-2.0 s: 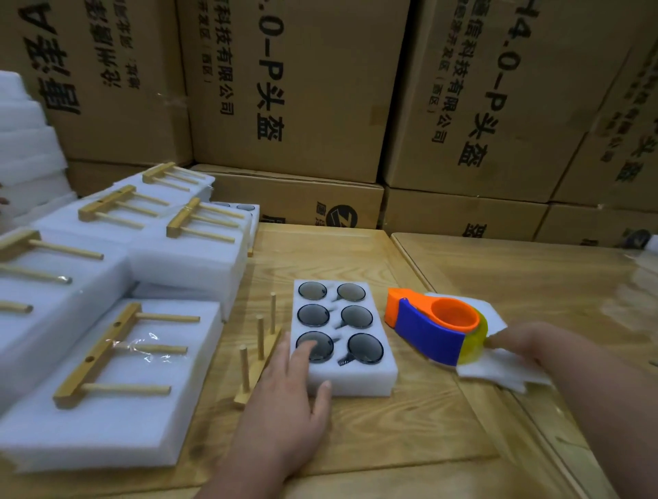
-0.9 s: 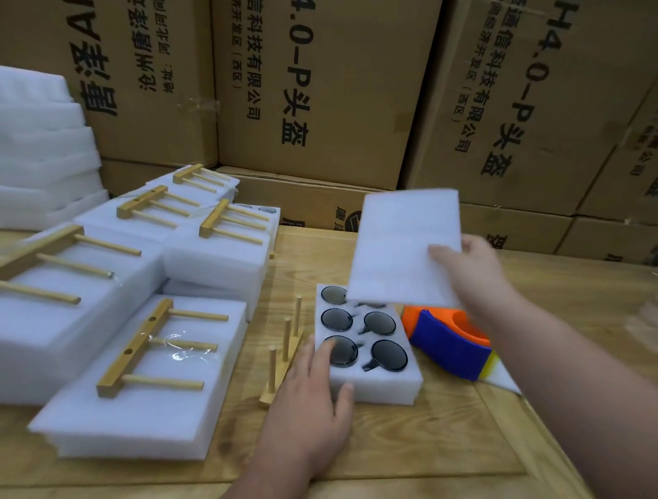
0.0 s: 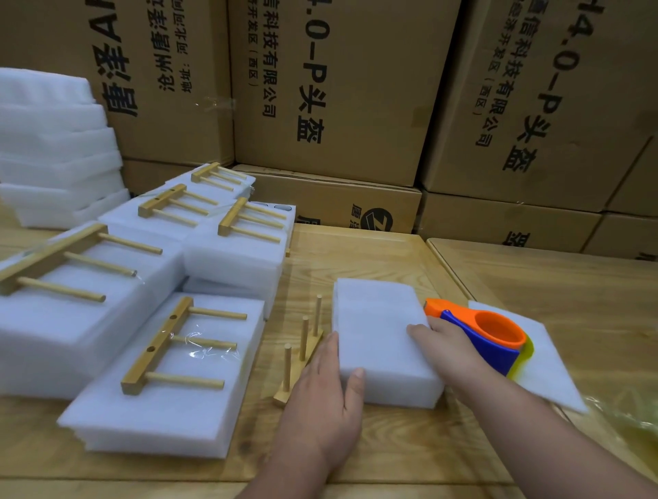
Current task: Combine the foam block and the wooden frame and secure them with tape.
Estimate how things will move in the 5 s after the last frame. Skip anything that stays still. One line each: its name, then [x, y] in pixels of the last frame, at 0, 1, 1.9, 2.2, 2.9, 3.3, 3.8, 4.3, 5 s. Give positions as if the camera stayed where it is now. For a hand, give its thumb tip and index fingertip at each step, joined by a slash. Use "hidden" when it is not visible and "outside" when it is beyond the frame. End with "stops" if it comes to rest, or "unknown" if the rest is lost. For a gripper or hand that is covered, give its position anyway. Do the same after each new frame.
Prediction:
white foam block holding six cups: [391, 391] [383, 413] [375, 418] [375, 418] [375, 418] [375, 418] [378, 418] [380, 419] [391, 422]
thin white foam sheet: [382, 327] [382, 342] [404, 356] [404, 356] [404, 356] [404, 356] [398, 352] [390, 351] [388, 352]
wooden frame with three pegs: [301, 362] [301, 362] [301, 362] [302, 368] [389, 328] [406, 349] [379, 342] stops
left hand: [357, 365]/[338, 323] [341, 397]/[336, 341] [274, 300]/[294, 291] [297, 347]/[309, 347] [373, 305]/[426, 281] [408, 302]/[406, 274] [325, 348]/[331, 324] [323, 350]/[329, 328] [322, 348]/[330, 330]
right hand: [412, 327]/[402, 330] [413, 371]/[405, 317] [439, 341]/[420, 335] [442, 339]/[420, 334] [442, 340]/[419, 336] [438, 343]/[418, 335] [431, 340]/[413, 324] [437, 340]/[413, 333] [463, 305]/[461, 296]

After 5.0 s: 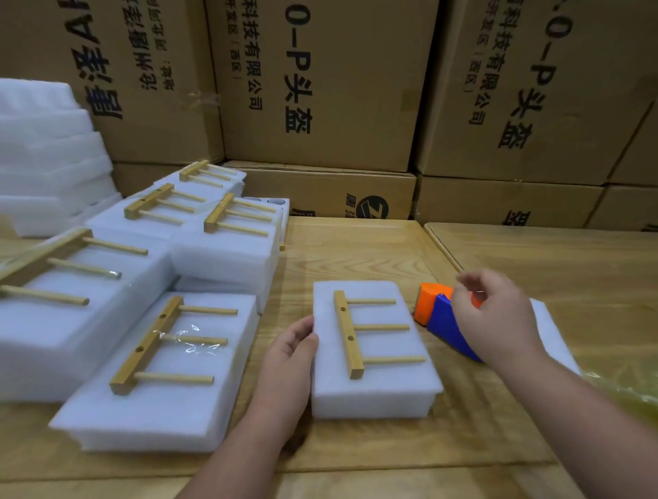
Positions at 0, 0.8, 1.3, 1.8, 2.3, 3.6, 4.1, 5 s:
blue and orange tape dispenser: [444, 317] [465, 279] [495, 277] [492, 270] [477, 275] [451, 337] [418, 326] [420, 237]
left hand: [314, 339]/[322, 320] [324, 336]/[325, 312] [390, 369]/[378, 308] [434, 354]/[392, 266] [437, 383]/[359, 232] [397, 361]/[402, 331] [383, 283]/[385, 281] [284, 299]/[294, 311]
right hand: [455, 287]/[453, 279] [455, 282]/[471, 300] [496, 257]/[467, 265] [504, 262]/[465, 258] [459, 301]/[411, 294] [421, 388]/[428, 346] [419, 381]/[419, 340] [392, 205]/[425, 217]

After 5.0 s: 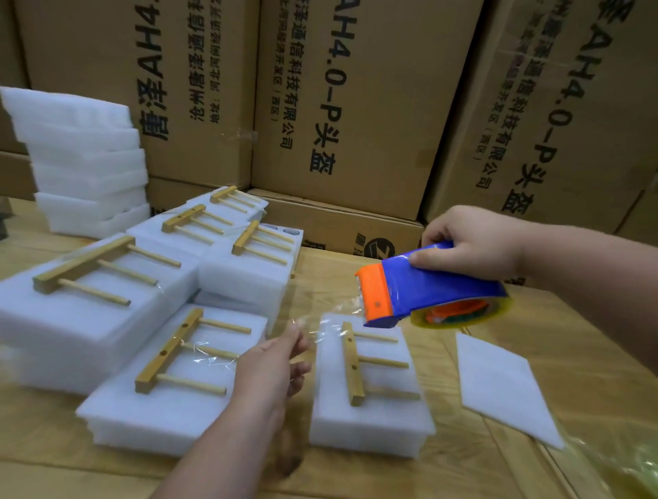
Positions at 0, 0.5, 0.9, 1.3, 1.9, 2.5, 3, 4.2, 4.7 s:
blue and orange tape dispenser: [432, 290] [376, 273] [365, 281] [377, 287] [404, 309] [417, 330] [423, 338] [465, 366] [468, 366]
left hand: [297, 324]/[304, 337] [300, 350]/[309, 366] [308, 378]/[308, 385] [308, 352]/[296, 346] [384, 356]/[333, 312] [373, 367]/[338, 312] [355, 358]/[348, 323] [433, 398]/[397, 325] [428, 383]/[396, 327]
right hand: [406, 256]/[433, 269] [332, 254]/[357, 254] [322, 259]/[347, 259] [335, 265]/[357, 265] [366, 283]/[384, 286] [435, 360]/[399, 300] [454, 355]/[409, 304] [484, 381]/[448, 329] [492, 381]/[453, 326]

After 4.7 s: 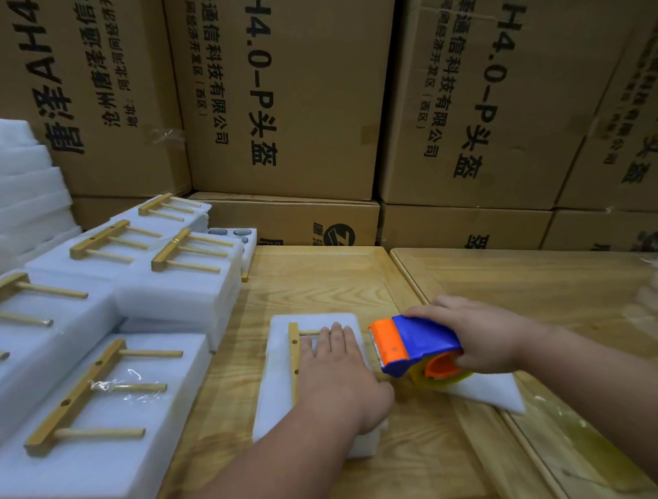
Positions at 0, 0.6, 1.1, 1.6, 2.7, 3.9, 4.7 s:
blue and orange tape dispenser: [419, 348] [428, 350] [460, 356] [444, 371] [396, 375] [423, 339] [413, 352]
left hand: [380, 374]/[344, 320] [382, 367]/[363, 330] [376, 379]/[364, 332] [387, 383]/[364, 329] [393, 387]/[348, 316] [365, 354]/[352, 318] [363, 348]/[353, 321]
right hand: [446, 358]/[400, 309] [446, 357]/[403, 308] [480, 365]/[436, 308] [448, 360]/[395, 336] [394, 362]/[359, 341] [415, 360]/[425, 324] [372, 343]/[362, 352]

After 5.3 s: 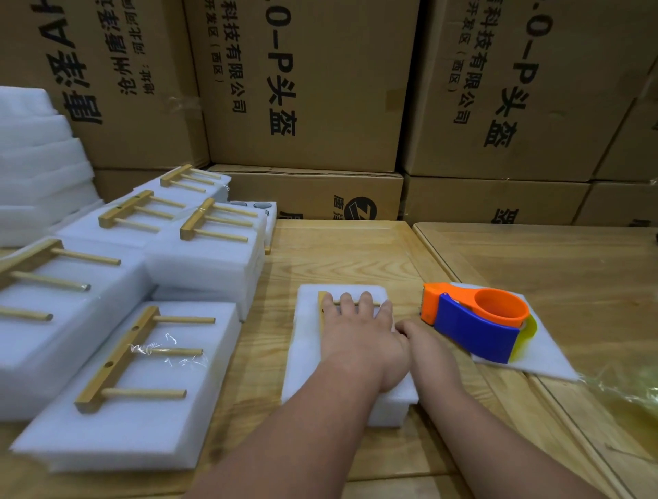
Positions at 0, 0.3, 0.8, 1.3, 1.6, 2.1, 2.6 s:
white foam block holding six cups: [386, 414] [386, 414] [353, 405] [276, 437] [146, 421] [133, 441] [122, 457]
thin white foam sheet: [311, 345] [311, 345] [360, 337] [305, 330] [176, 320] [156, 337] [117, 350]
wooden frame with three pegs: [323, 303] [323, 303] [355, 322] [295, 309] [169, 294] [153, 317] [101, 329]
left hand: [398, 325]/[384, 296] [371, 294]/[360, 255] [332, 333]/[314, 334] [232, 358]/[241, 323] [75, 353]/[97, 307] [58, 364]/[60, 348] [79, 354]/[48, 321]

